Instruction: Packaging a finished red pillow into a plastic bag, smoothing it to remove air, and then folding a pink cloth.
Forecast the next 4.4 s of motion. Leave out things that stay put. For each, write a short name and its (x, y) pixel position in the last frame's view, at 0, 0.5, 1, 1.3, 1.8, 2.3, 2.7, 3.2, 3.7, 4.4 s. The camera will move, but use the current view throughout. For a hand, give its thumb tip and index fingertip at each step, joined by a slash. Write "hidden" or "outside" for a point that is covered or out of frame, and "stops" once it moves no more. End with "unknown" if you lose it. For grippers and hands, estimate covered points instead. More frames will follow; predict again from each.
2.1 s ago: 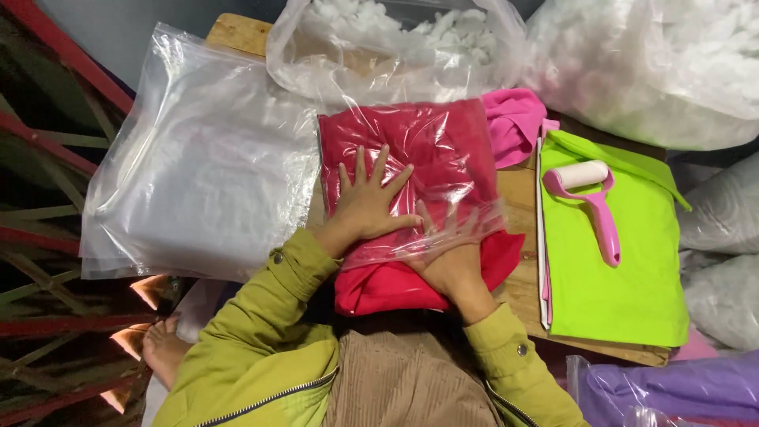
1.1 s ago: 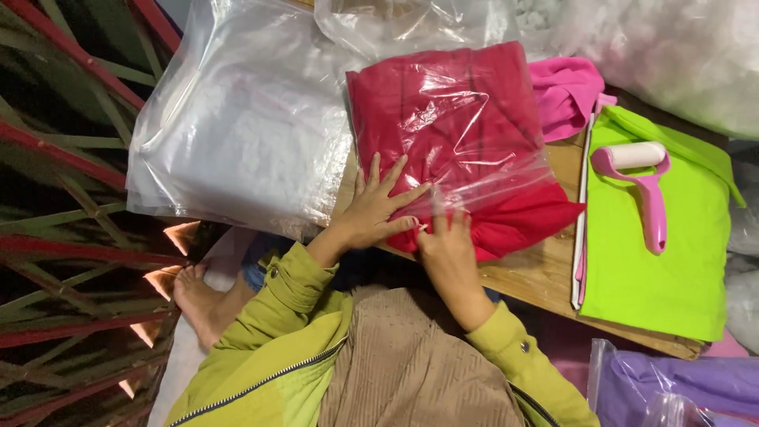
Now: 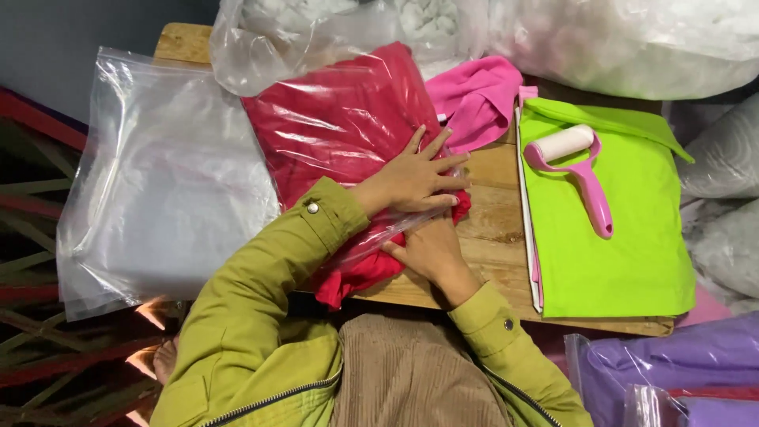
red pillow: (353, 168) (358, 167) (353, 139) (422, 60) (408, 199) (396, 196) (399, 191) (389, 194) (395, 188) (368, 164)
clear plastic zip bag: (350, 152) (351, 151) (332, 118) (310, 35) (397, 174) (384, 170) (390, 169) (387, 188) (391, 180) (373, 169)
left hand: (455, 201)/(467, 184) (309, 251)/(335, 223) (332, 181)/(342, 165) outside (331, 208)/(322, 169) (383, 270)/(381, 215) (397, 252)/(413, 220) (394, 276)/(394, 214) (389, 170)/(361, 127) (370, 157)/(345, 129)
right hand: (386, 243)/(393, 216) (425, 265)/(403, 213) (391, 247)/(387, 148) (478, 102)/(492, 45) (511, 260)/(527, 228) (401, 273)/(401, 245) (372, 251)/(358, 205) (370, 211)/(360, 172) (374, 176)/(373, 146) (385, 207)/(388, 168)

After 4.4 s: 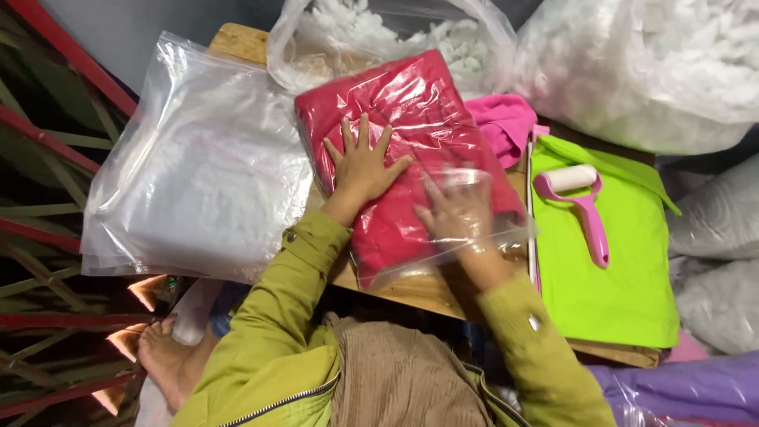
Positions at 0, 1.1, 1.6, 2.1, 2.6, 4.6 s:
red pillow: (406, 164) (415, 159) (419, 152) (410, 153) (416, 154) (410, 164)
clear plastic zip bag: (409, 170) (421, 174) (425, 165) (416, 165) (421, 167) (413, 177)
left hand: (412, 156)/(389, 129) (416, 206)/(401, 160) (435, 125)/(417, 93) (430, 142)/(413, 104) (397, 207)/(372, 168) (416, 213)/(392, 169)
right hand: (414, 208)/(422, 172) (374, 283)/(369, 249) (428, 198)/(444, 164) (410, 199)/(424, 163) (380, 270)/(379, 241) (468, 242)/(452, 220)

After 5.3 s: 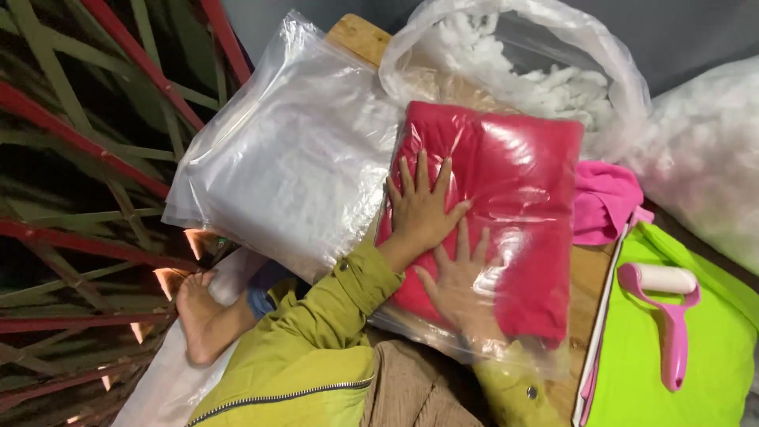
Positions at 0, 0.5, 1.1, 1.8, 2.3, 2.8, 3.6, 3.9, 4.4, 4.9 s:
red pillow: (480, 219) (486, 212) (484, 208) (491, 226) (491, 214) (493, 216) (499, 219) (494, 211) (497, 207) (499, 220)
clear plastic zip bag: (478, 235) (483, 226) (484, 225) (488, 244) (492, 230) (495, 232) (499, 232) (495, 224) (495, 221) (498, 234)
left hand: (472, 202)/(449, 159) (478, 183)/(455, 146) (484, 176)/(469, 135) (480, 203)/(474, 168) (484, 229)/(469, 183) (491, 255)/(476, 201) (464, 262)/(454, 215) (464, 270)/(455, 224) (496, 237)/(490, 193) (495, 195)/(485, 149)
right hand: (419, 268)/(436, 241) (443, 247)/(468, 212) (454, 225)/(489, 192) (434, 306)/(425, 273) (467, 296)/(480, 259) (481, 254)/(499, 222) (445, 308)/(458, 273) (424, 305)/(422, 285) (489, 287)/(513, 261) (439, 251)/(462, 220)

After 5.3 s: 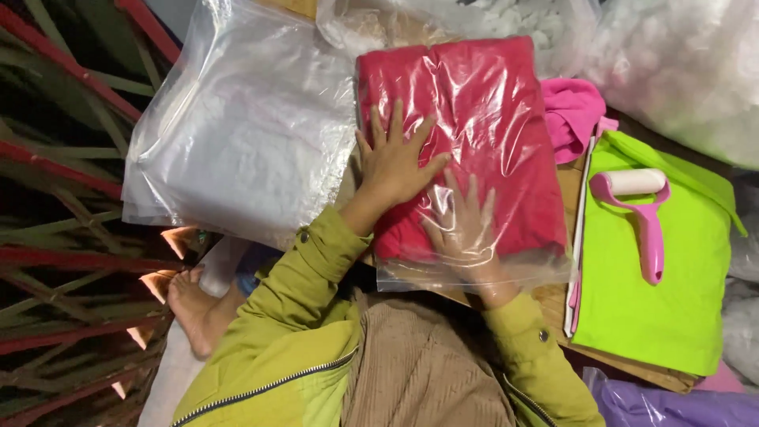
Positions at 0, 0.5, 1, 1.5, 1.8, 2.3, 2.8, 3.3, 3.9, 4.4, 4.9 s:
red pillow: (460, 152) (456, 153) (454, 158) (463, 160) (450, 156) (463, 168) (510, 193) (451, 171) (451, 141) (410, 131) (417, 132)
clear plastic zip bag: (463, 164) (458, 168) (457, 172) (464, 176) (452, 169) (463, 181) (529, 207) (457, 182) (456, 154) (414, 142) (422, 149)
left hand: (447, 156)/(430, 119) (446, 184)/(434, 146) (467, 225)/(454, 177) (466, 236)/(465, 178) (458, 234)/(458, 192) (467, 217)/(465, 179) (341, 225)/(266, 103) (437, 186)/(419, 140) (416, 99)/(413, 85) (416, 275)/(433, 214) (437, 216)/(456, 192)
right hand: (421, 224)/(423, 192) (379, 258)/(382, 251) (473, 238)/(495, 207) (531, 314)/(527, 284) (485, 210)/(497, 179) (534, 219)/(557, 213) (460, 306)/(462, 281) (458, 218)/(475, 180) (478, 158)/(488, 122) (491, 272)/(484, 256) (415, 231)/(410, 206)

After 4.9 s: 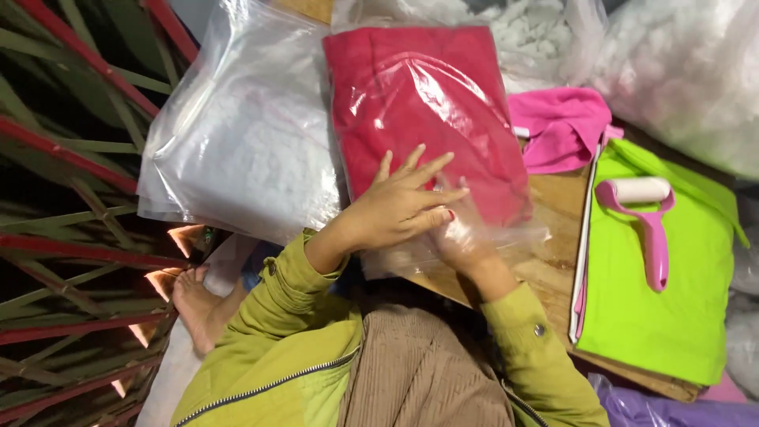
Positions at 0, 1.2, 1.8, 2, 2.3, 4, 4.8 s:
red pillow: (427, 128) (411, 117) (429, 155) (430, 142) (430, 151) (460, 144) (449, 147)
clear plastic zip bag: (432, 145) (419, 131) (435, 169) (437, 163) (436, 167) (463, 163) (451, 164)
left hand: (445, 209)/(465, 186) (423, 118)/(399, 75) (408, 125)/(378, 83) (411, 135)/(383, 94) (400, 127)/(378, 97) (442, 134)/(430, 104) (436, 183)/(423, 141)
right hand: (421, 228)/(417, 203) (384, 115)/(367, 81) (382, 143)/(374, 106) (383, 121)/(369, 90) (392, 130)/(402, 91) (448, 178)/(440, 172) (403, 250)/(397, 222)

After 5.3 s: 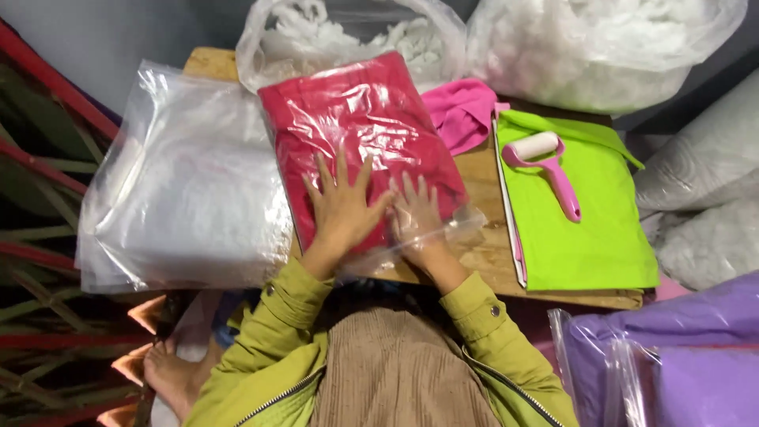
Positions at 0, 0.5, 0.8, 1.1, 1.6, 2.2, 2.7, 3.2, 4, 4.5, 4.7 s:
red pillow: (362, 148) (360, 149) (363, 152) (355, 141) (366, 149) (360, 152) (361, 130) (366, 132) (368, 131) (374, 145) (382, 149)
clear plastic zip bag: (368, 161) (366, 162) (369, 164) (360, 152) (371, 160) (364, 161) (366, 140) (370, 139) (372, 137) (379, 151) (386, 155)
left hand: (394, 192)/(371, 157) (381, 196)/(360, 167) (379, 196)/(356, 163) (363, 200)/(349, 168) (357, 187)/(350, 166) (377, 215)/(362, 177) (381, 222)/(368, 186) (340, 241)/(346, 213) (326, 264)/(332, 259) (370, 245)/(373, 241) (387, 256)/(385, 246)
right hand: (392, 214)/(390, 177) (405, 207)/(435, 174) (412, 229)/(421, 197) (392, 212)/(377, 179) (357, 232)/(351, 225) (364, 233)/(367, 203) (370, 238)/(366, 222) (436, 240)/(434, 225) (365, 216)/(360, 184) (383, 240)/(378, 228) (394, 243)/(388, 236)

